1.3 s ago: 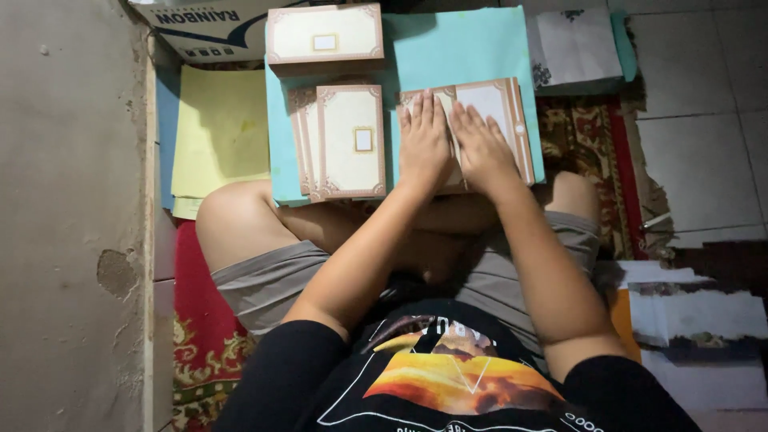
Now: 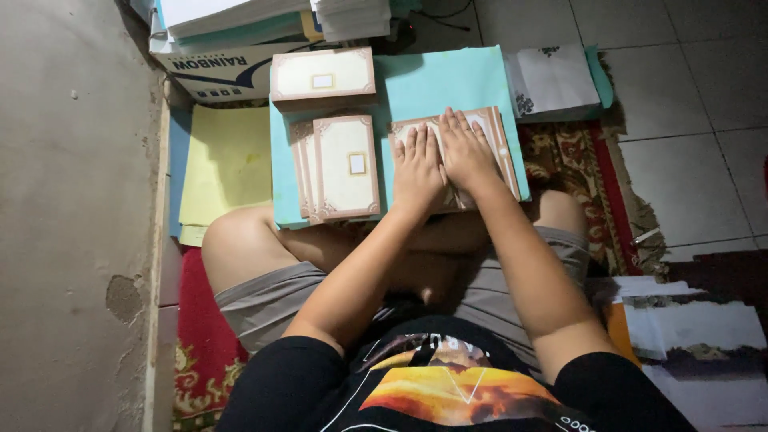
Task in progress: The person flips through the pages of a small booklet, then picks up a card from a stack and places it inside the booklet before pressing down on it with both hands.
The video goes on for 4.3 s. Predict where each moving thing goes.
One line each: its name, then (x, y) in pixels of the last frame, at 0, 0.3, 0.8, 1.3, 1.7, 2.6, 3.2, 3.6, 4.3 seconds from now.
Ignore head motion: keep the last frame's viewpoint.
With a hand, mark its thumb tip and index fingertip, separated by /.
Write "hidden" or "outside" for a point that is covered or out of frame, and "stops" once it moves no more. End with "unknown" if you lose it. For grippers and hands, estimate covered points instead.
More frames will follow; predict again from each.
left hand: (441, 169)/(431, 131) (436, 166)/(430, 134) (438, 168)/(428, 135) (447, 163)/(443, 127) (443, 153)/(435, 121) (442, 149)/(436, 116) (441, 144)/(434, 111) (442, 168)/(430, 136) (447, 172)/(454, 149)
right hand: (446, 144)/(440, 117) (457, 196)/(443, 161) (446, 145)/(432, 116) (461, 201)/(450, 168) (460, 202)/(449, 172) (459, 185)/(448, 152) (457, 197)/(448, 162) (444, 146)/(435, 116) (463, 196)/(457, 175)

